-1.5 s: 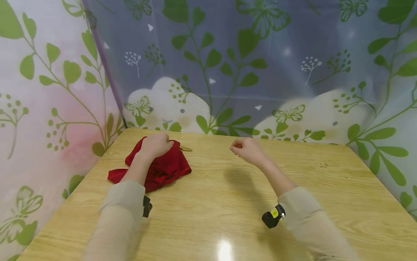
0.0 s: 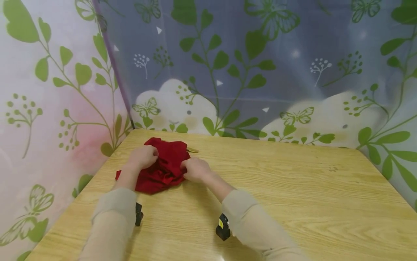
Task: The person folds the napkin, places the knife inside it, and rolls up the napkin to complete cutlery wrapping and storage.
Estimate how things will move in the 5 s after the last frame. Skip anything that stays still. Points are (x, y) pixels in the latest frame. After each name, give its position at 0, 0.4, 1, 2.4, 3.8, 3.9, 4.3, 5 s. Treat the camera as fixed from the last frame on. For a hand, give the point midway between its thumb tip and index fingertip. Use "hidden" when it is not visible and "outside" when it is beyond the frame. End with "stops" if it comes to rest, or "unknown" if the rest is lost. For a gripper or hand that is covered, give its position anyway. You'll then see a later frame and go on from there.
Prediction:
red cloth napkin: (163, 165) (163, 165) (177, 166) (205, 157) (205, 158) (206, 158) (208, 157) (215, 154)
left hand: (160, 156) (160, 150) (172, 147) (191, 143) (204, 136) (209, 133) (213, 133) (196, 112)
right hand: (185, 171) (186, 165) (199, 141) (242, 137) (219, 146) (221, 142) (227, 138) (239, 137)

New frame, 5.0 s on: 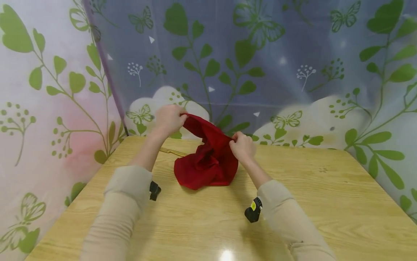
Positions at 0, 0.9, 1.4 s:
red cloth napkin: (208, 157) (212, 142) (220, 139)
left hand: (188, 117) (156, 109) (151, 108)
right hand: (232, 141) (268, 138) (292, 115)

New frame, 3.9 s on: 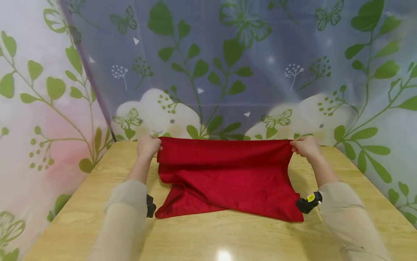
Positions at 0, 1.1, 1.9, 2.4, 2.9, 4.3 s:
left hand: (162, 144) (185, 172) (172, 181) (165, 197) (163, 196) (150, 186)

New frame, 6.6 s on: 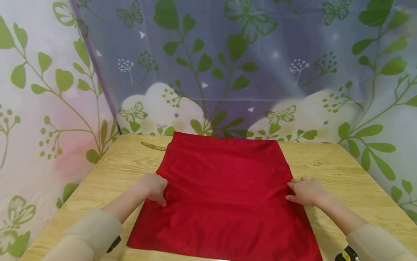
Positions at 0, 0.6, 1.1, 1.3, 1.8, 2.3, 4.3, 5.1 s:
left hand: (166, 195) (166, 194) (166, 197) (173, 192) (180, 194) (189, 195) (216, 215) (216, 212)
right hand: (283, 189) (285, 189) (287, 191) (274, 187) (262, 197) (291, 204) (303, 236) (291, 192)

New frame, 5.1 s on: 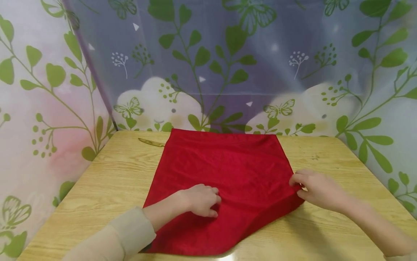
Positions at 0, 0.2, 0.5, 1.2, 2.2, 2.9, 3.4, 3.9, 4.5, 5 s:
red cloth napkin: (223, 186) (223, 186) (220, 182) (217, 195) (198, 170) (194, 167) stops
left hand: (216, 208) (216, 206) (227, 196) (233, 169) (187, 123) (177, 124) (170, 121) (170, 129) (173, 137) (165, 152)
right hand: (290, 187) (282, 180) (261, 172) (242, 167) (234, 177) (227, 173) (224, 177) stops

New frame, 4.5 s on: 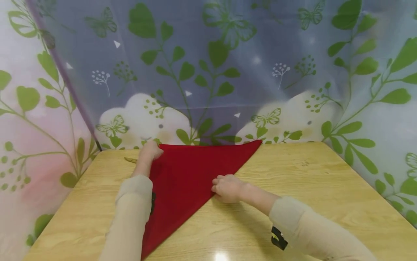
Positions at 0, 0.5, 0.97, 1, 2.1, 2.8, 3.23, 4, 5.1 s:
red cloth napkin: (184, 181) (183, 181) (183, 181) (183, 181) (183, 181) (183, 181) (186, 178) (188, 178) (217, 188)
left hand: (161, 152) (154, 169) (157, 165) (157, 165) (170, 168) (187, 215) (184, 215) (172, 218) (172, 215)
right hand: (216, 191) (216, 191) (216, 191) (216, 191) (217, 186) (224, 175) (226, 176) (238, 170) (268, 199)

